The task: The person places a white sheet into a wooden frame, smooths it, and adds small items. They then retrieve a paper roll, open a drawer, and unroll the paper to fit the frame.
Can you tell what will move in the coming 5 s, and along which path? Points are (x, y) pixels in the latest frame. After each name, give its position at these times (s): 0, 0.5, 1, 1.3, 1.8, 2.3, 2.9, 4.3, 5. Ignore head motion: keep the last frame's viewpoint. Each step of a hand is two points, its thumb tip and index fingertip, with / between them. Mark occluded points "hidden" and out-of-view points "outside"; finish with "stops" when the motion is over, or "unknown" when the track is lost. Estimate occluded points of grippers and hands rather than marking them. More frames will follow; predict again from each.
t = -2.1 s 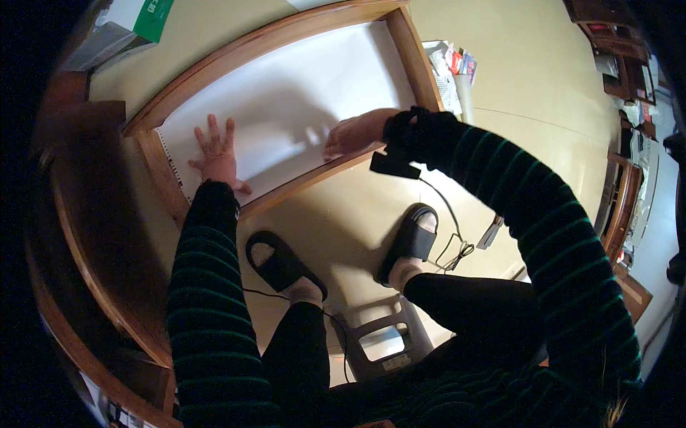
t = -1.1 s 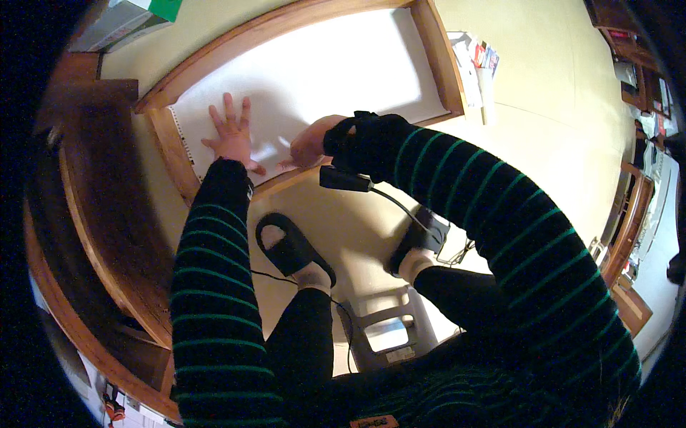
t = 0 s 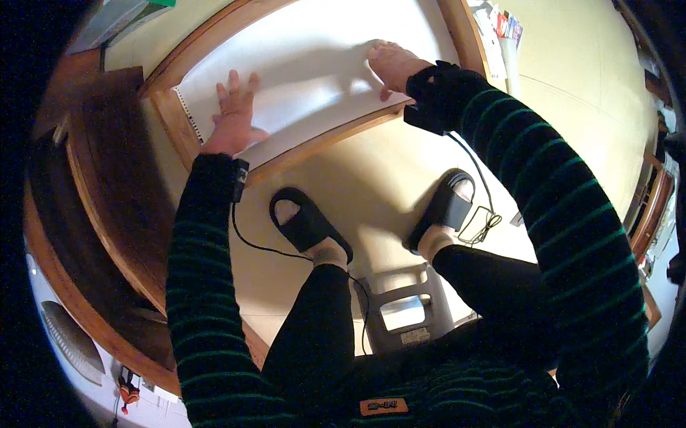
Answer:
left hand: (266, 134)/(257, 80) (271, 169)/(270, 157) (247, 183)/(245, 171) (253, 181)/(245, 169) (257, 158)/(233, 146) (273, 150)/(236, 151) (273, 153)/(219, 139) (242, 121)/(202, 110) (237, 100)/(187, 76)

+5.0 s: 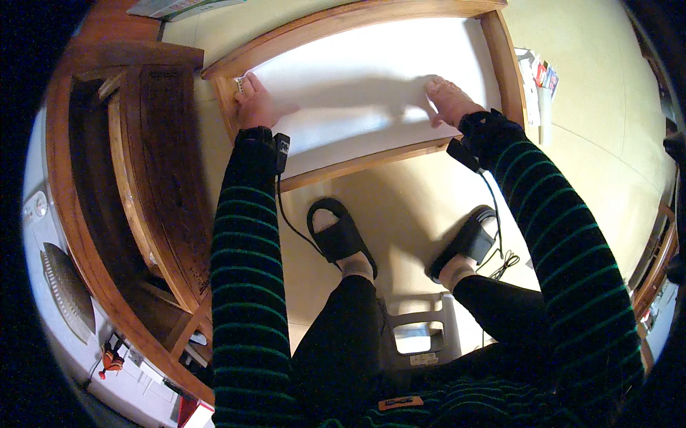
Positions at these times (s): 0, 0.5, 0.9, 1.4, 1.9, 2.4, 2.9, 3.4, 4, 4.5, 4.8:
left hand: (292, 108)/(248, 73) (298, 108)/(246, 75) (296, 105)/(252, 69) (301, 127)/(267, 72) (330, 148)/(321, 74) (355, 158)/(350, 132) (362, 160)/(373, 152) (367, 161)/(372, 153) (312, 183)/(304, 176) (284, 194)/(271, 189) (285, 193)/(277, 184)
right hand: (439, 123)/(433, 96) (437, 124)/(429, 94) (438, 124)/(432, 96) (434, 124)/(427, 94) (392, 153)/(403, 140) (392, 148)/(391, 149) (389, 151)/(388, 152) (457, 155)/(479, 143) (469, 155)/(496, 147) (467, 157)/(489, 144) (471, 153)/(486, 140)

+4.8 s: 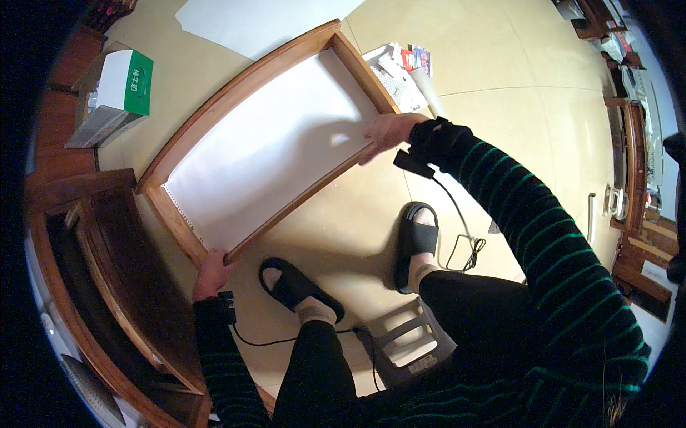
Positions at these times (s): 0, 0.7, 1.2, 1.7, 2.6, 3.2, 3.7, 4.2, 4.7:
wooden drawer: (266, 148) (266, 148) (266, 148) (266, 148) (266, 148) (266, 154) (271, 160) (280, 141) (247, 119)
white liner sheet with perforated edge: (268, 150) (268, 150) (268, 150) (268, 150) (268, 150) (269, 159) (272, 160) (275, 139) (250, 115)
left hand: (235, 264)/(228, 259) (250, 238)/(235, 217) (253, 245)/(236, 215) (230, 208)/(214, 188) (200, 207)/(181, 192) (270, 223)/(291, 219) (288, 219)/(295, 214) (221, 210)/(230, 204) (174, 100)/(171, 102)
right hand: (361, 163)/(376, 143) (324, 124)/(318, 86) (301, 110)/(310, 67) (267, 151)/(259, 112) (318, 92)/(320, 73) (245, 88)/(237, 73) (253, 84)/(246, 75) (337, 59)/(345, 50) (327, 173)/(345, 150)

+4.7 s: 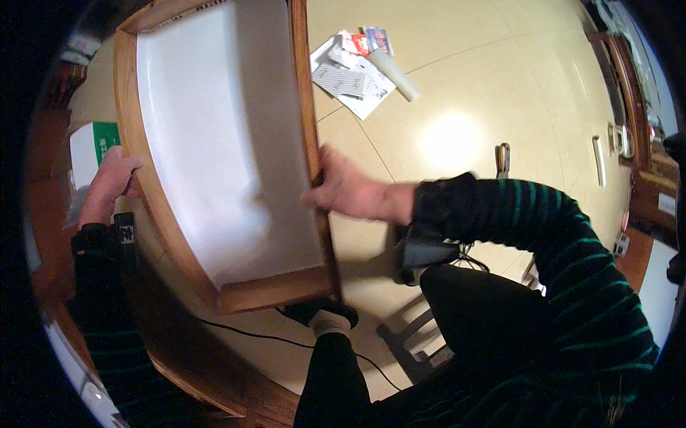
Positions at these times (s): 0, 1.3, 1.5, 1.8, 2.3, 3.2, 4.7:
wooden drawer: (220, 150) (259, 205) (264, 204) (270, 210) (264, 200) (245, 213) (245, 213)
white liner sheet with perforated edge: (223, 144) (256, 205) (260, 204) (266, 208) (261, 200) (242, 213) (242, 213)
left hand: (142, 158)/(142, 159) (178, 176)/(174, 170) (183, 176)/(178, 169) (191, 173)/(186, 169) (224, 263)/(208, 240) (233, 249)/(221, 242) (239, 247)/(224, 237)
right hand: (301, 196)/(317, 165) (260, 287)/(274, 279) (259, 288)/(273, 281) (264, 293)/(271, 289) (290, 302)/(285, 292) (343, 159)/(353, 152) (276, 169)/(269, 151)

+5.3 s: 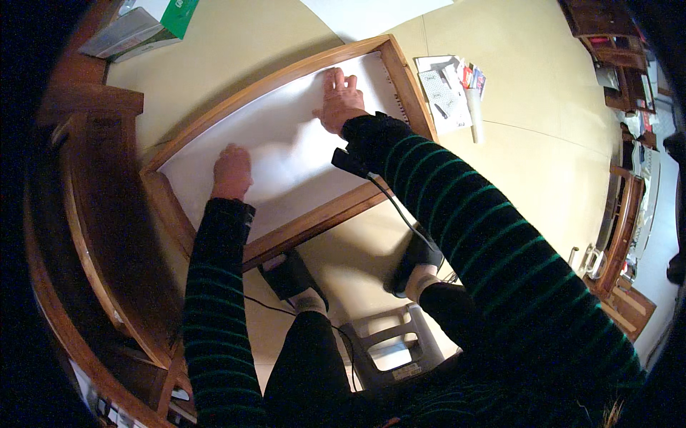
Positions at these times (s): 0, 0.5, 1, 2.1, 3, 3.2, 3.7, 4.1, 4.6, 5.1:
left hand: (250, 176)/(243, 154) (274, 166)/(255, 111) (268, 167)/(222, 131) (212, 197)/(199, 163) (204, 248)/(203, 242) (199, 263)/(202, 257) (218, 237)/(215, 230) (239, 222)/(229, 207) (234, 219)/(227, 210) (233, 221)/(225, 210)
right hand: (316, 114)/(333, 74) (318, 115)/(327, 79) (286, 148)/(281, 100) (330, 135)/(308, 95) (376, 108)/(340, 77) (342, 111)/(323, 83) (334, 90)/(307, 89) (429, 92)/(443, 93) (427, 92)/(461, 98) (426, 93)/(451, 93)

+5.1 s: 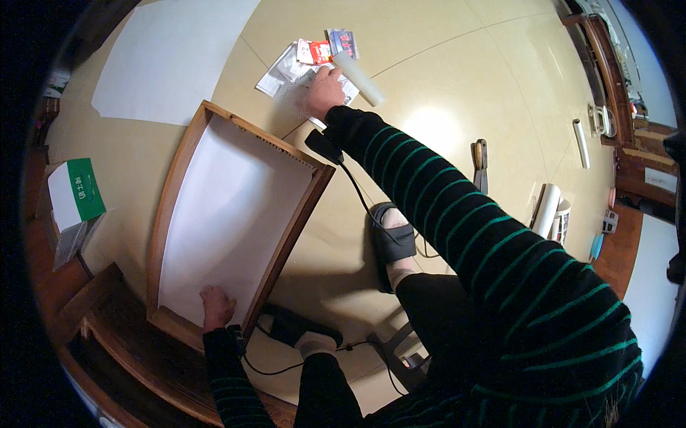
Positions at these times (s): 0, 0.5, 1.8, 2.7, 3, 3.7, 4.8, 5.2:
stack of small patterned cards: (298, 94) (302, 94) (220, 286) (223, 319) (222, 313) (193, 341) (178, 298) (177, 298)
printed instruction leaflet: (298, 83) (298, 83) (298, 83) (314, 90) (340, 67) (195, 285) (191, 291) (191, 291)
small white sachet: (293, 67) (293, 67) (293, 67) (285, 78) (289, 92) stops
left hand: (233, 304)/(223, 299) (233, 303)/(223, 298) (201, 283)/(207, 264) (205, 316)/(206, 301) (211, 309)/(216, 292) (195, 343)/(188, 333) (181, 292)/(170, 288) (199, 336)/(192, 325)
right hand: (298, 98)/(324, 77) (310, 96)/(311, 81) (337, 107)/(356, 105) (350, 87)/(358, 81) (385, 41)/(385, 38) (214, 251)/(204, 240) (257, 228)/(241, 220) (342, 63)/(335, 45)

